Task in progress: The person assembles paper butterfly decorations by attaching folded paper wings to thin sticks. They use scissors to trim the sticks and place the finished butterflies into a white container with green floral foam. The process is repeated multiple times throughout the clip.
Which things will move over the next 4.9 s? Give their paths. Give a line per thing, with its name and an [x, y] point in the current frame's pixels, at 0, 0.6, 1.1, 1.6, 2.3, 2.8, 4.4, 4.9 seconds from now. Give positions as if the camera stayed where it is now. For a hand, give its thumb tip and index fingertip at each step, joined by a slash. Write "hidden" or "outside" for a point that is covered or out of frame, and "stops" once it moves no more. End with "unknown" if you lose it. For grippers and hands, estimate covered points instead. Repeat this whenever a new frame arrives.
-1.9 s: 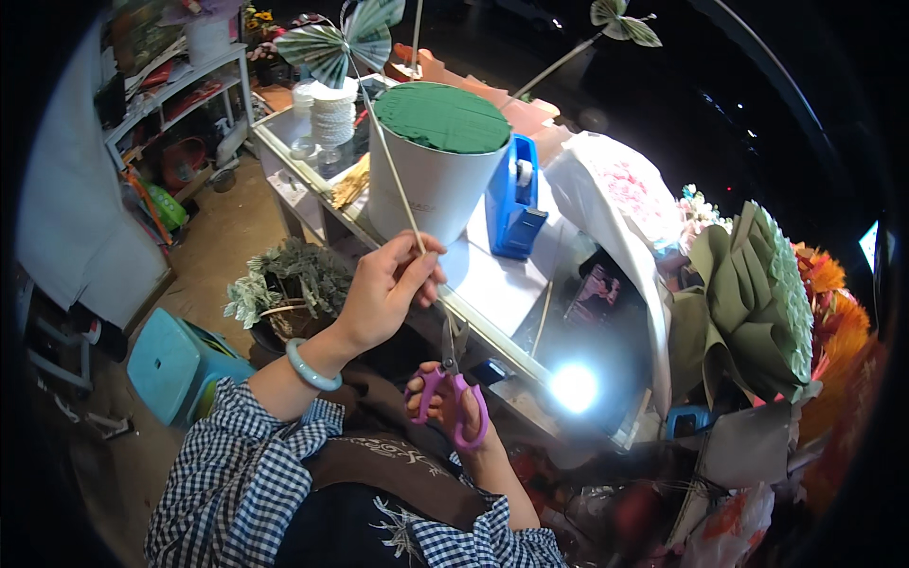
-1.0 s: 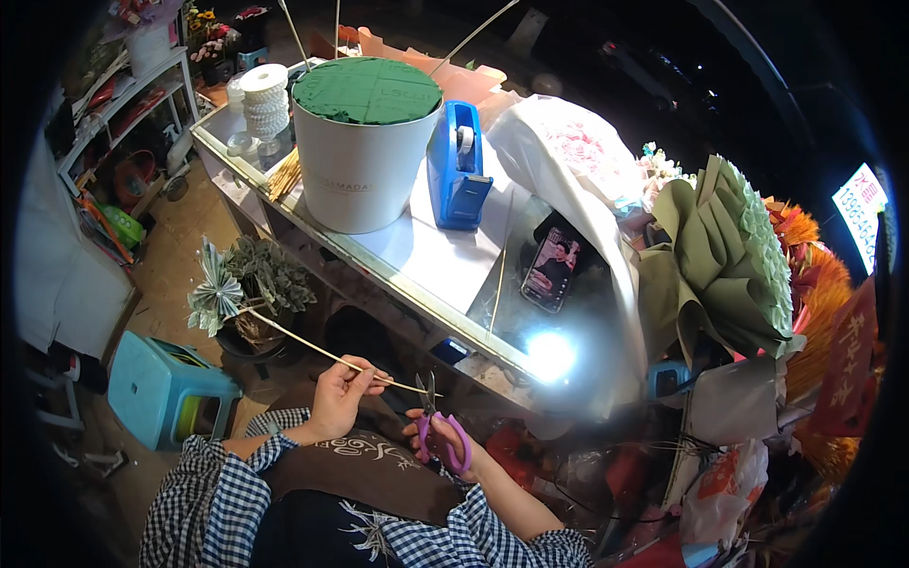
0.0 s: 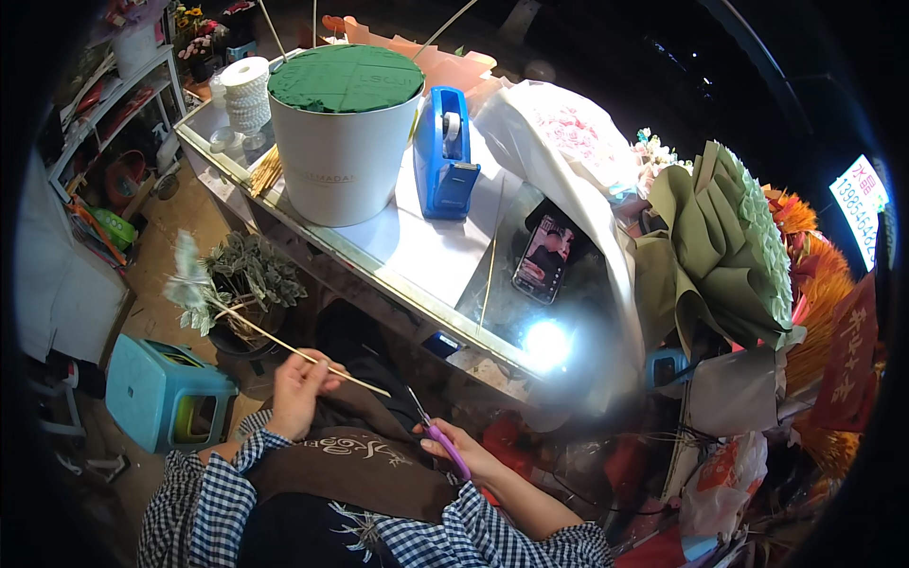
purple-handled scissors: [438, 436] [392, 408] [373, 394] [370, 389] [369, 388] [369, 387] [383, 389] [388, 400]
paper butterfly on a stick: [263, 332] [272, 19] outside outside outside outside outside outside
left hand: [324, 361]/[328, 358] outside outside outside [393, 15]/[392, 19] [389, 29]/[386, 34] [253, 321]/[252, 319] [260, 314]/[253, 303]
right hand: [420, 442]/[414, 431] [378, 420]/[388, 398] [375, 411]/[377, 382] [374, 410]/[376, 381] [374, 406]/[377, 380] [371, 400]/[370, 371] [381, 398]/[381, 378] [386, 405]/[385, 386]

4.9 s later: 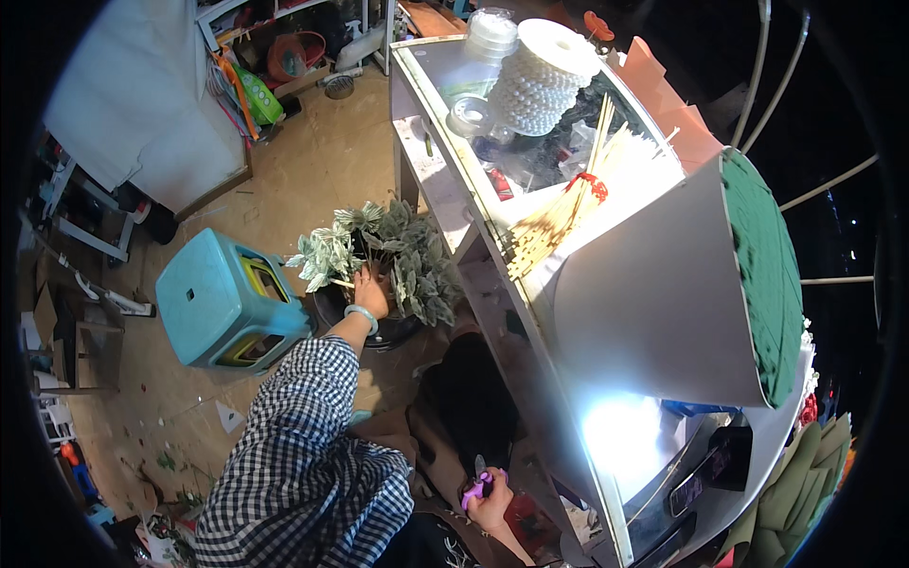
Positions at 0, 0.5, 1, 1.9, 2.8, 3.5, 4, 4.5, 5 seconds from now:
purple-handled scissors: [479, 484] [478, 485] [478, 488] [478, 486] [481, 478] [468, 460] [472, 461] [481, 468] [481, 469]
bunch of paper butterflies on sticks: hidden hidden hidden [410, 291] [364, 274] [282, 319] [773, 452] [704, 366] [702, 390]
left hand: [385, 297]/[383, 280] [400, 301]/[390, 281] [403, 301]/[398, 296] [404, 312]/[404, 307] [375, 280]/[378, 282] [309, 306]/[326, 298] [770, 500]/[771, 468] [751, 360]/[752, 339] [739, 387]/[735, 361]
right hand: [473, 487]/[484, 471] [471, 489]/[482, 472] [471, 490]/[482, 475] [470, 488]/[483, 474] [473, 481]/[485, 466] [462, 469]/[479, 451] [464, 474]/[482, 456] [471, 478]/[495, 462] [472, 479]/[495, 462]

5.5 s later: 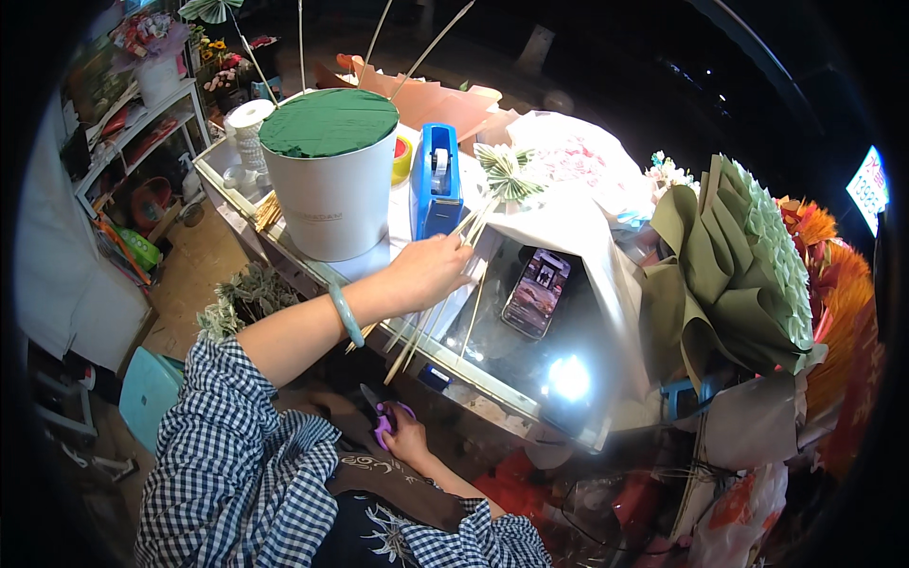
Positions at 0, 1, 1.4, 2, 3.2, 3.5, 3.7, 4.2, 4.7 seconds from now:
purple-handled scissors: [382, 416] [382, 418] [383, 417] [381, 425] [346, 434] [348, 437] [350, 440] [350, 443] [361, 442]
paper butterfly on a stick: hidden [445, 243] [443, 238] [319, 228] [234, 314] [223, 323] [210, 329] [207, 348] [188, 350]
left hand: [464, 279]/[463, 258] [448, 248]/[432, 249] [447, 230]/[439, 232] [313, 262]/[318, 241] [241, 329]/[248, 320] [214, 324]/[226, 315] [203, 336]/[218, 336] [204, 370]/[221, 366] [191, 370]/[202, 361]
right hand: [382, 428]/[386, 402] [382, 429]/[389, 401] [382, 429]/[389, 402] [379, 437]/[382, 411] [328, 438]/[331, 411] [328, 443]/[330, 416] [329, 448]/[328, 421] [328, 450]/[327, 424] [332, 447]/[335, 420]

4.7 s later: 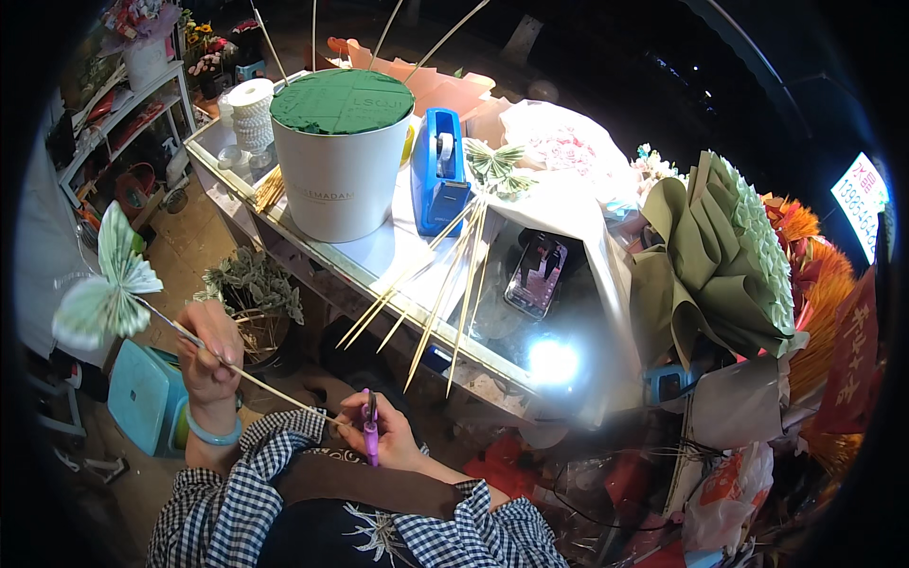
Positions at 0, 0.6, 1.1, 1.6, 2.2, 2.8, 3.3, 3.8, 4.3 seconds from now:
purple-handled scissors: [371, 426] [368, 425] [367, 425] [366, 423] [364, 423] [364, 425] [369, 424] [413, 440] [414, 445]
paper butterfly on a stick: [192, 338] [199, 315] [189, 321] [194, 309] [196, 318] [198, 312] [200, 305] [250, 318] [247, 329]
left hand: [203, 359]/[211, 348] [210, 331]/[228, 342] [206, 331]/[210, 339] [161, 292]/[189, 282] [158, 282]/[176, 295] [164, 278]/[178, 272] [166, 283]/[181, 265] [176, 290]/[191, 259] [191, 285]/[194, 269]
right hand: [341, 432]/[343, 404] [342, 430]/[348, 398] [340, 428]/[346, 399] [342, 423]/[350, 394] [340, 426]/[346, 398] [339, 424]/[348, 395] [345, 424]/[353, 397] [394, 433]/[403, 415] [400, 440]/[408, 416]

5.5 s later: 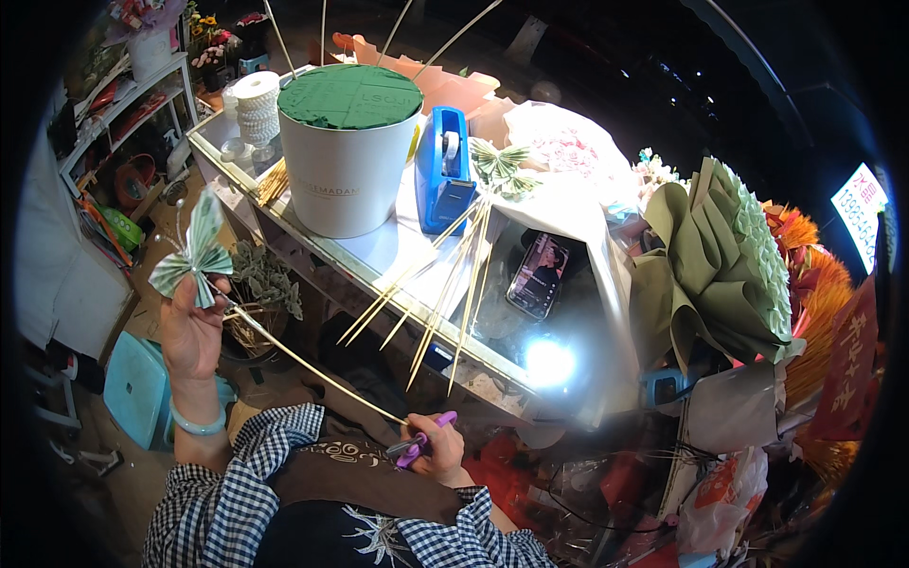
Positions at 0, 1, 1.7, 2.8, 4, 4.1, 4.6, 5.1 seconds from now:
paper butterfly on a stick: [250, 321] [276, 317] [279, 304] [276, 308] [267, 308] stops
left hand: [186, 278]/[197, 259] [242, 292]/[247, 286] [252, 292]/[273, 278] [250, 285]/[269, 283] [235, 279]/[247, 277] [233, 279]/[244, 277] [228, 277]/[245, 265] [223, 277]/[239, 265]

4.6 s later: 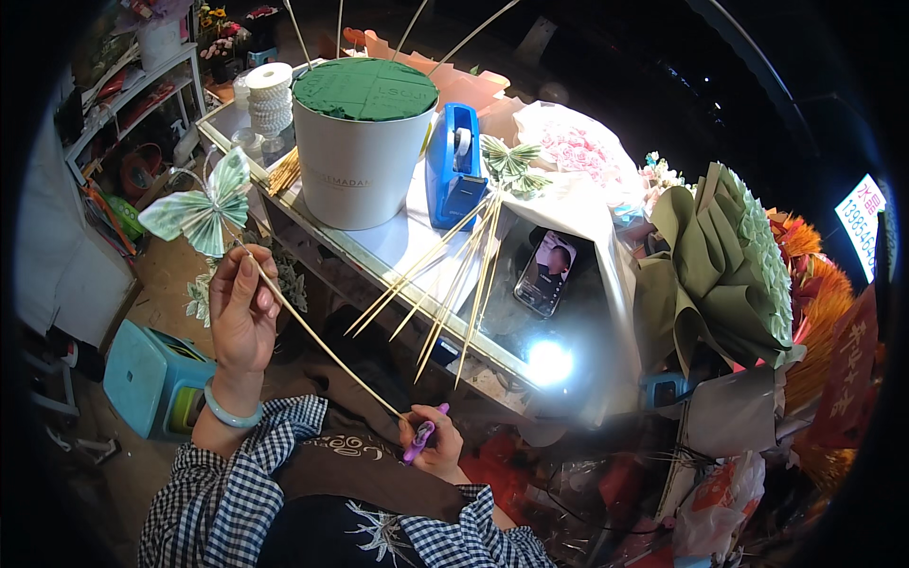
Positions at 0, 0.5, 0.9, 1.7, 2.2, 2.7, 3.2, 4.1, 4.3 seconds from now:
purple-handled scissors: [423, 435] [421, 434] [418, 439] [403, 438] [402, 439] [402, 439] [405, 438] [410, 438] [416, 433]
paper butterfly on a stick: [277, 293] [272, 293] [265, 288] [266, 293] [265, 293] [263, 292] [262, 294] [275, 289] [253, 270]
left hand: [242, 262]/[259, 251] [236, 262]/[253, 251] [230, 255]/[247, 245] [232, 256]/[246, 250] [231, 258]/[238, 243] [229, 252]/[239, 239] [224, 249]/[231, 237] [335, 362]/[348, 355] [303, 325]/[314, 324]
right hand: [402, 426]/[417, 406] [396, 433]/[411, 409] [395, 437]/[405, 412] [393, 444]/[392, 413] [397, 445]/[392, 412] [387, 441]/[392, 413] unknown

